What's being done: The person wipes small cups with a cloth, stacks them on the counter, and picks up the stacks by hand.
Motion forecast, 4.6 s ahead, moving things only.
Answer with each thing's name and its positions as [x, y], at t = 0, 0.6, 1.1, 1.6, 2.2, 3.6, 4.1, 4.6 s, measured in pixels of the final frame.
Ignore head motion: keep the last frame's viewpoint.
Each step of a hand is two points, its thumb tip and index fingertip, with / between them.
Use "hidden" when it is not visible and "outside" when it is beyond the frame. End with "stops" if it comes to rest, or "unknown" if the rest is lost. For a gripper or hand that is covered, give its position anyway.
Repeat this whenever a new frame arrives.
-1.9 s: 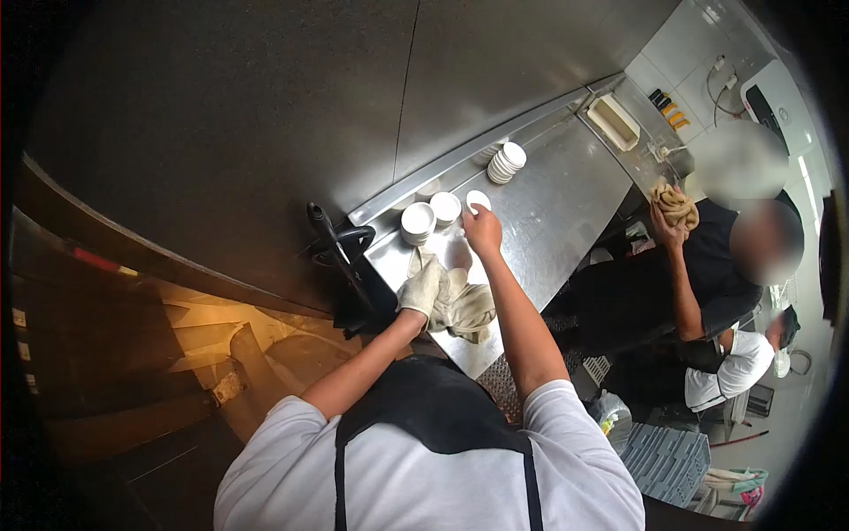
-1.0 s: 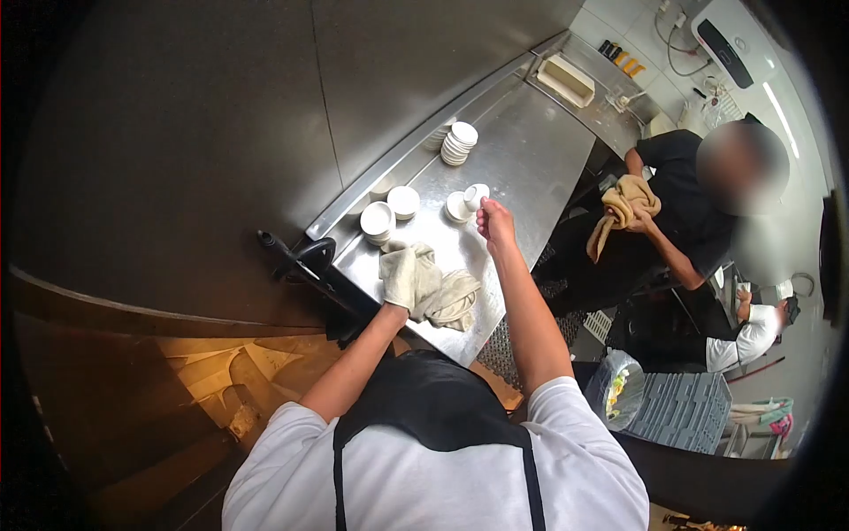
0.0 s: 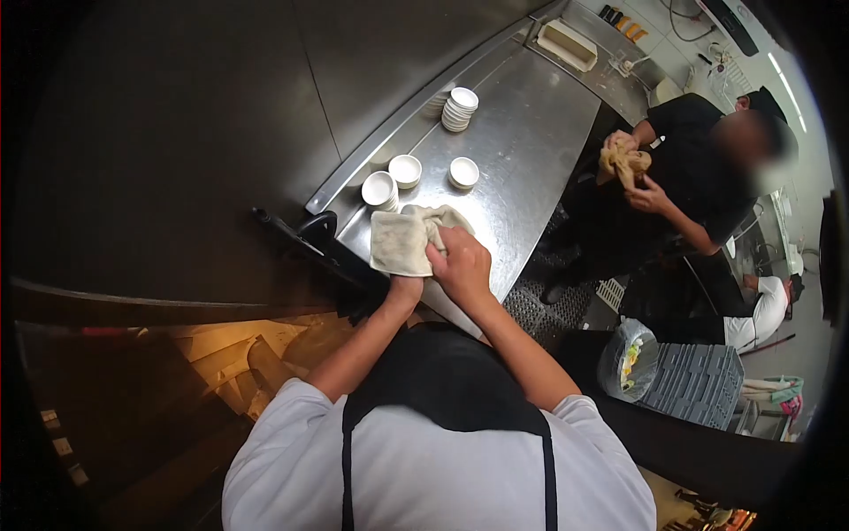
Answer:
off-white cloth: [411, 239] [413, 243] [434, 268] [418, 262] [437, 257] [405, 260] [412, 260] [408, 241]
small white cup: [463, 170] [463, 170] [463, 170] [457, 170] [484, 177] [406, 238] hidden hidden
left hand: [416, 230]/[427, 223] [410, 226]/[417, 225] [398, 221]/[405, 224] [397, 250]/[422, 232] [392, 243]/[395, 224] [399, 215]/[424, 217] [416, 223]/[425, 221] [418, 222]/[431, 221]
right hand: [431, 250]/[434, 234] [446, 243]/[455, 234] [439, 217]/[439, 219] [443, 172]/[452, 160] [489, 196]/[490, 192] [441, 269]/[437, 247] [420, 257]/[414, 249] [427, 246]/[430, 235]

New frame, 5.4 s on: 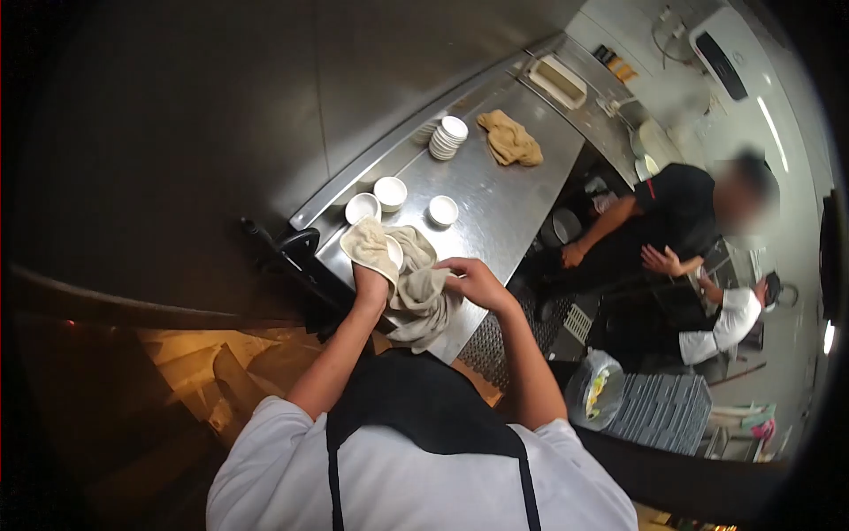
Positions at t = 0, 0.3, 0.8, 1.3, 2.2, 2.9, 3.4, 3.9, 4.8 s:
off-white cloth: [409, 279] [401, 283] [395, 291] [396, 290] [400, 284] [420, 282] [409, 276] [407, 282] [412, 292]
small white cup: [443, 208] [443, 208] [449, 207] [455, 206] [392, 259] hidden hidden [418, 257] hidden
left hand: [375, 232]/[380, 228] [395, 242]/[390, 245] [367, 254]/[400, 253] [420, 264]/[420, 256] [389, 237]/[411, 235] [428, 242]/[447, 246] [431, 238]/[452, 249] [405, 251]/[404, 242] [402, 257]/[406, 269]
right hand: [440, 282]/[434, 269] [410, 247]/[414, 239] [425, 202]/[433, 193] [464, 206]/[461, 208] [441, 299]/[448, 272] [422, 278]/[432, 272] [417, 272]/[430, 260] [416, 247]/[422, 243] [447, 240]/[449, 242]

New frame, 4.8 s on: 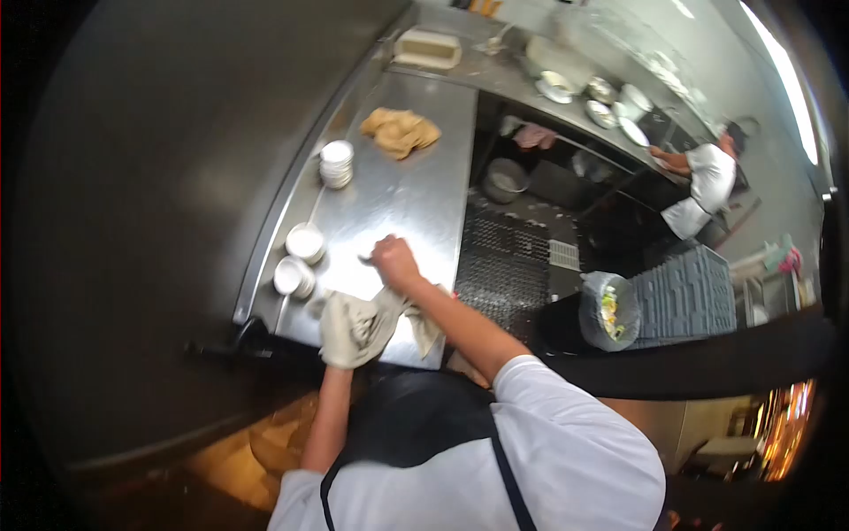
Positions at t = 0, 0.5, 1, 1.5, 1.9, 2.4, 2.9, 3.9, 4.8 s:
off-white cloth: [365, 325] [361, 322] [362, 321] [340, 320] [321, 324] [333, 311] [355, 323] [370, 318] [351, 314]
small white cup: [367, 251] [381, 228] [334, 314] hidden hidden hidden [341, 290] hidden hidden
small white cup: hidden [369, 249] [369, 249] [369, 249] [369, 249] [369, 249] [369, 249] [440, 239] [312, 307]
left hand: [340, 300]/[349, 308] [332, 292]/[344, 304] [333, 288]/[358, 293] [325, 292]/[345, 285] [319, 299]/[335, 290] [324, 290]/[329, 282] [323, 290]/[330, 289] [323, 299]/[343, 282] [290, 292]/[311, 281]
right hand: [376, 261]/[379, 262] [393, 230]/[393, 232] [372, 291]/[376, 271] [365, 325]/[359, 308] [344, 317]/[347, 308] [366, 319]/[364, 311] [344, 281]/[344, 272] [441, 242]/[442, 244] [389, 309]/[388, 297]

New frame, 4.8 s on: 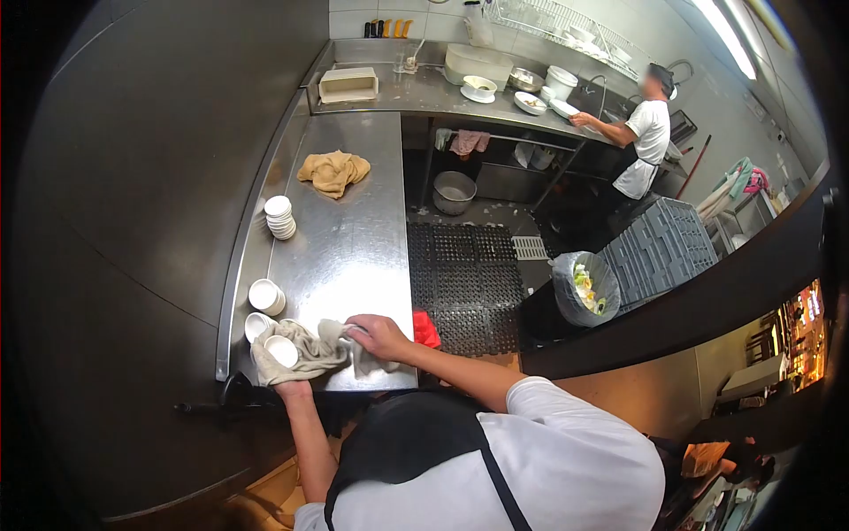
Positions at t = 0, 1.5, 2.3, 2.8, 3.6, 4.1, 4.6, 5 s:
off-white cloth: [316, 350] [307, 338] [322, 350] [349, 333] [337, 323] [339, 321] [333, 331] [363, 379]
small white cup: [280, 352] hidden hidden [330, 331] [261, 293] [259, 295] hidden hidden
left hand: [257, 341]/[273, 328] [293, 328]/[303, 312] [297, 328]/[299, 318] [313, 332]/[321, 322] [270, 303]/[265, 303] [270, 306]/[265, 309] [296, 349]/[292, 331] [320, 397]/[291, 367]
right hand: [349, 339]/[347, 328] [324, 327]/[316, 314] [314, 323]/[292, 320] [327, 448]/[317, 426] [492, 280]/[483, 285] [433, 286]/[422, 293] [277, 306]/[255, 291] [265, 304]/[249, 297]

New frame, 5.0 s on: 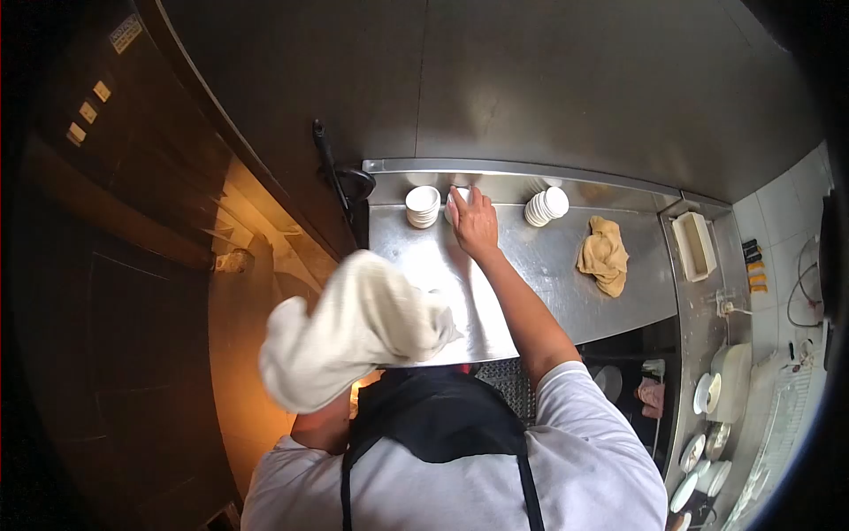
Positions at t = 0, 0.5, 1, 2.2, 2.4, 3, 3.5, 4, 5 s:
off-white cloth: [352, 328] [386, 338] [395, 351] [414, 277] [435, 319] [448, 299] [403, 285] [412, 271] [410, 298]
tall stack of white cups: [545, 207] [544, 207] [515, 224] stops
small white cup: hidden hidden hidden [412, 266] [396, 300] [390, 245] [388, 229] [426, 195] [421, 199]
left hand: [326, 282]/[361, 248] [364, 331]/[373, 292] [375, 348]/[377, 312] [401, 222]/[414, 202] [378, 270]/[382, 236] [446, 270]/[460, 261] [377, 224]/[379, 217] [406, 197]/[402, 201] [427, 282]/[421, 254]
right hand: [450, 208]/[454, 188] [540, 201]/[563, 193] [511, 222]/[528, 206] [451, 349]/[441, 328] [520, 347]/[512, 321] [477, 303]/[480, 296] [421, 305]/[420, 295] [441, 297]/[448, 293] [526, 214]/[526, 217]

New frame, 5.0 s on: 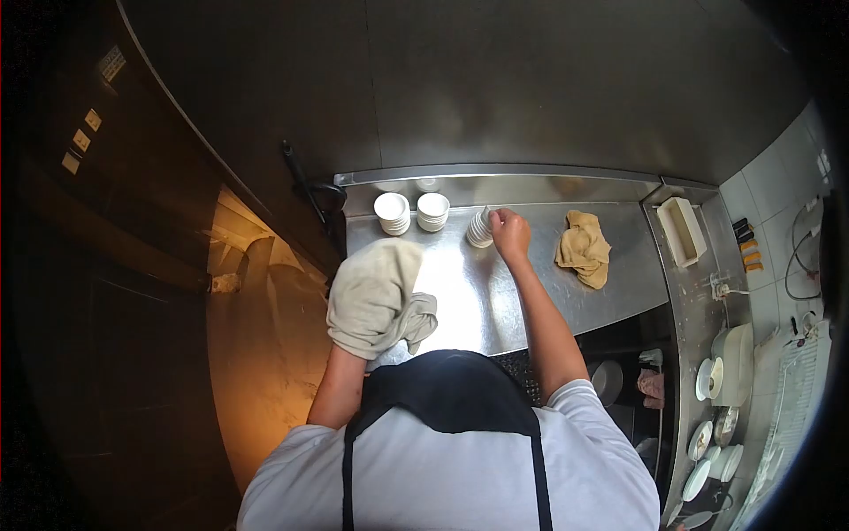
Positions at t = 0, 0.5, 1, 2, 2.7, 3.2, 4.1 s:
off-white cloth: [378, 299] [384, 293] [335, 298] [378, 275] [386, 299] [393, 302] [403, 296]
small white cup: [492, 219] [439, 248] [311, 274] hidden [432, 203] stops
small white cup: hidden [486, 225] [486, 225] [486, 225] [486, 225] [481, 225] [451, 234]
left hand: [393, 283]/[386, 257] [389, 260]/[398, 253] [332, 248]/[325, 248] [376, 254]/[382, 249] [380, 254]/[386, 270] [389, 257]/[394, 269] [404, 253]/[411, 258]
right hand: [493, 212]/[495, 215] [458, 239]/[455, 234] [420, 325]/[410, 309] [417, 289]/[409, 266] [444, 205]/[446, 205] [483, 229]/[490, 227] [468, 232]/[466, 227]

